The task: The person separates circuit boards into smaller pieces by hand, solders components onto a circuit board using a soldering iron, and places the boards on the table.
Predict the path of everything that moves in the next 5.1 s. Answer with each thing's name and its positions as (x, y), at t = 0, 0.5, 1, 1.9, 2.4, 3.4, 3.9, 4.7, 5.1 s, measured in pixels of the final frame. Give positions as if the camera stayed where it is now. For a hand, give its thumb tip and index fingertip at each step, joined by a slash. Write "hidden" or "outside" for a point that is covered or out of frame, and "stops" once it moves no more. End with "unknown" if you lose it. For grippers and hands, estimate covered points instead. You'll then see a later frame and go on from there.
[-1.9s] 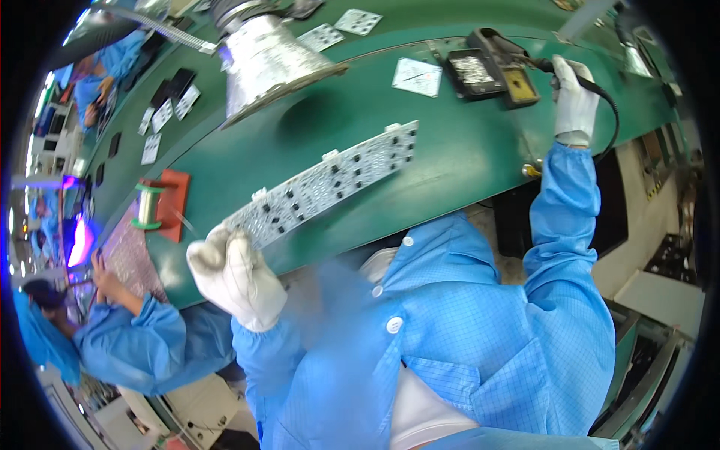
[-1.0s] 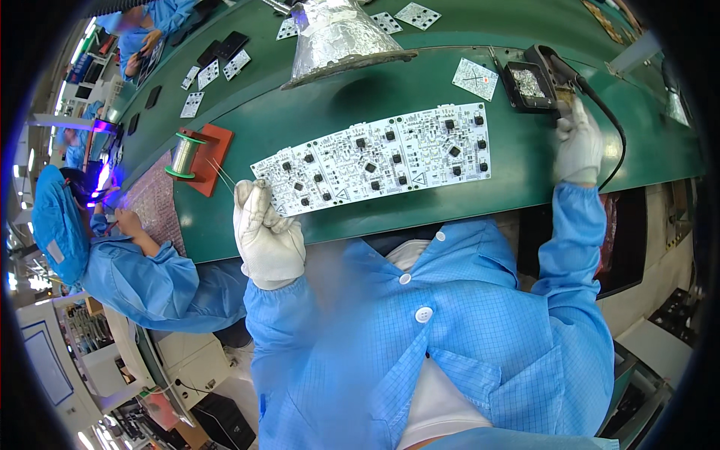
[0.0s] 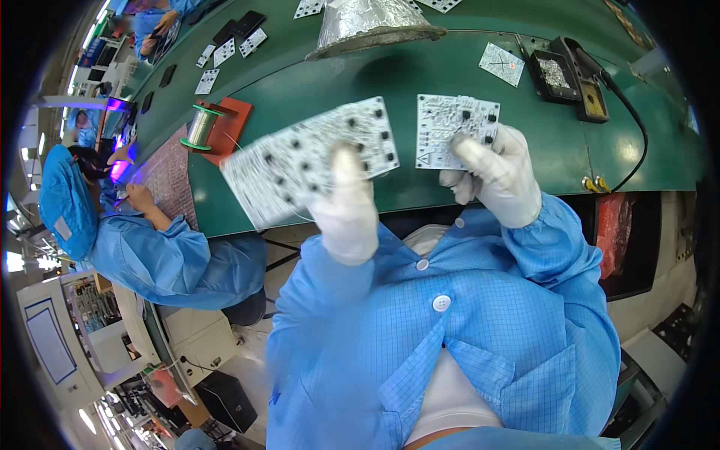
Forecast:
white circuit board panel: (309, 160) (323, 130) (353, 124) (354, 143) (376, 136) (343, 149) (397, 160) (364, 143) (367, 147)
small white circuit board: (457, 132) (450, 128) (503, 83) (490, 17) outside stops
small white circuit board: hidden hidden hidden hidden hidden (444, 132) (477, 92) (474, 130) (474, 110)
solder wire: (295, 216) (287, 197) (284, 186) (273, 192) (274, 192) (269, 191) (276, 200) (277, 193) (278, 192)
left hand: (363, 160)/(343, 130) (338, 132)/(359, 125) (365, 124)/(395, 130) (398, 177)/(374, 130) (414, 154)/(412, 141) (341, 150)/(359, 140) (393, 190)/(404, 152) (355, 134)/(392, 146) (357, 138)/(394, 149)
right hand: (452, 135)/(442, 149) (453, 133)/(443, 139) (505, 91)/(491, 91) (496, 21)/(501, 36) (445, 130)/(424, 123) (451, 128)/(438, 132) (483, 105)/(469, 80) (478, 144)/(477, 107) (475, 120)/(472, 100)

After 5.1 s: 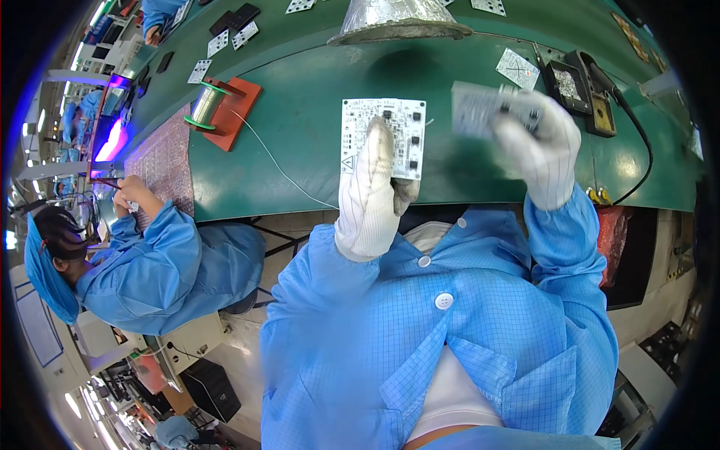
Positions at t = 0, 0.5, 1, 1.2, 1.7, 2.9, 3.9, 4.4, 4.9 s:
white circuit board panel: (384, 138) (400, 146) (403, 154) (403, 154) (437, 230) hidden hidden hidden hidden
small white circuit board: (495, 112) (461, 171) (505, 94) (493, 144) (479, 154) hidden (502, 137) (504, 148) hidden
solder wire: (287, 178) (293, 174) (285, 180) (285, 186) (264, 177) (242, 206) (215, 211) (216, 202) (207, 201)
left hand: (375, 128)/(410, 143) (385, 132)/(416, 152) (390, 155)/(412, 153) (407, 173)/(418, 155) (470, 203)/(464, 192) (340, 136)/(349, 152) (246, 182)/(260, 175) (236, 214)/(247, 207) (267, 157)/(264, 164)
right hand: (495, 122)/(494, 102) (478, 165)/(477, 145) (508, 110)/(508, 88) (504, 143)/(500, 121) (487, 157)/(471, 145) (555, 54)/(546, 51) (516, 169)/(522, 151) (503, 181)/(508, 153) outside

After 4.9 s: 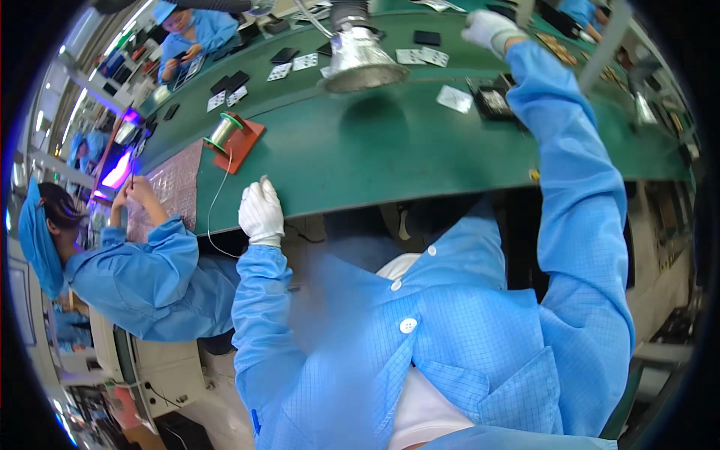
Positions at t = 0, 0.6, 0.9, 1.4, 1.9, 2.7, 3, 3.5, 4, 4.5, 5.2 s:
solder wire: (209, 214) (262, 247) (302, 244) (289, 243) (276, 215) (277, 201) (271, 206) (277, 225) (275, 201) (275, 195) (278, 219)
left hand: (265, 182)/(262, 190) (332, 191)/(325, 198) (392, 251)/(381, 254) (355, 273)/(347, 274) (349, 270)/(339, 268) (337, 250)/(333, 247) (321, 260)/(316, 259) (283, 266)/(292, 262) (276, 265)/(287, 259) stops
right hand: (462, 33)/(470, 31) (433, 42)/(437, 38) (441, 52)/(442, 45) (332, 218)/(317, 197) (217, 425)/(197, 431) (270, 211)/(246, 194) (296, 211)/(286, 205) (323, 227)/(318, 215) (308, 217)/(303, 203) (303, 210)/(294, 192) (299, 207)/(287, 189)

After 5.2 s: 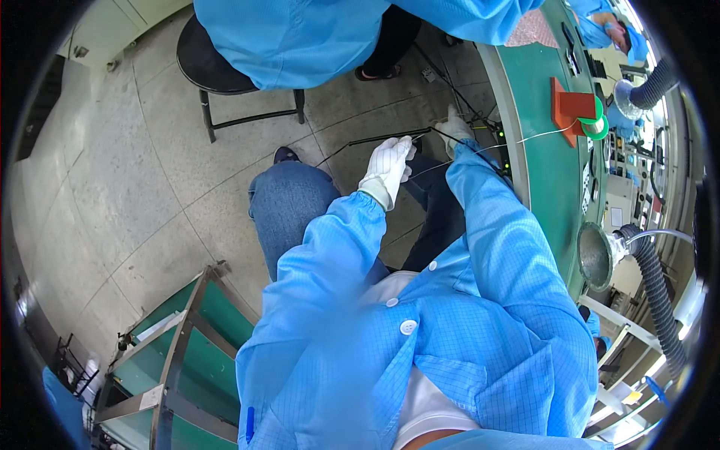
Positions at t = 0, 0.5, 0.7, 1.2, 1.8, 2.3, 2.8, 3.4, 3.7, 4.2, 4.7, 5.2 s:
solder wire: (478, 151) (474, 154) (474, 154) (474, 155) (479, 155) (478, 156) (478, 152) (474, 139) (473, 138) (578, 228) (581, 269) (575, 327)
left hand: (410, 138)/(411, 148) (409, 138)/(411, 146) (410, 139)/(412, 148) (413, 138)/(412, 148) (412, 138)/(413, 146) (413, 138)/(413, 146) (410, 135)/(411, 145) (397, 120)/(399, 119) (361, 123)/(369, 122) (548, 236)/(550, 230) (531, 335)/(537, 328) (515, 367)/(517, 351)
right hand: (435, 124)/(449, 103) (435, 125)/(448, 106) (436, 126)/(448, 108) (436, 126)/(451, 107) (434, 130)/(447, 112) (427, 138)/(435, 125) (422, 149)/(426, 136) (418, 191)/(422, 176) (421, 222)/(419, 201) (515, 287)/(524, 274) (529, 333)/(533, 326) (509, 371)/(513, 369)

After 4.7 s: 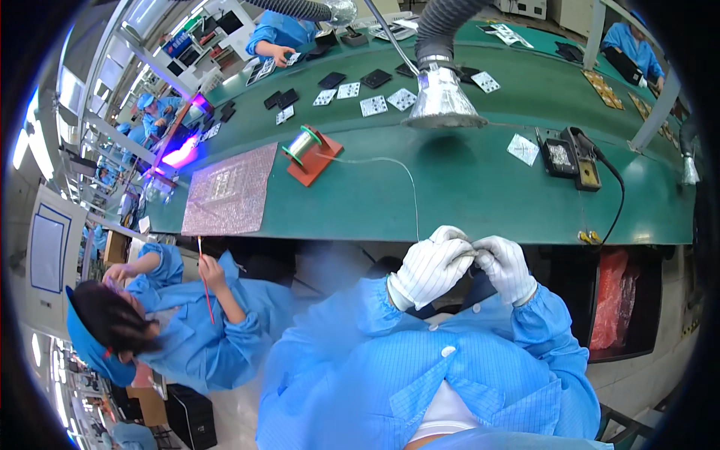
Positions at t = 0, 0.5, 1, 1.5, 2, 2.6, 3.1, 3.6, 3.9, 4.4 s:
solder wire: (412, 180) (401, 248) (406, 232) (351, 222) (339, 206) (385, 177) (405, 175) (358, 187) (329, 192) (309, 201)
white circuit board panel: (602, 89) (602, 89) (602, 89) (602, 89) (602, 89) (602, 89) (597, 82) (630, 120) (526, 209) (451, 196)
left hand: (469, 259)/(468, 247) (475, 302)/(468, 287) (474, 267)/(468, 259) (427, 258)/(422, 251) (456, 236)/(451, 235) (469, 210)/(467, 209) (476, 215)/(473, 212) (498, 206)/(490, 203) (436, 158)/(435, 161) (404, 184)/(387, 182)
right hand: (475, 255)/(474, 244) (517, 292)/(518, 287) (490, 295)/(490, 285) (488, 268)/(489, 263) (609, 178)/(608, 173) (603, 116)/(613, 116) (599, 96)/(603, 101) (669, 140)/(664, 138) (580, 186)/(574, 196) (547, 250)/(545, 240)

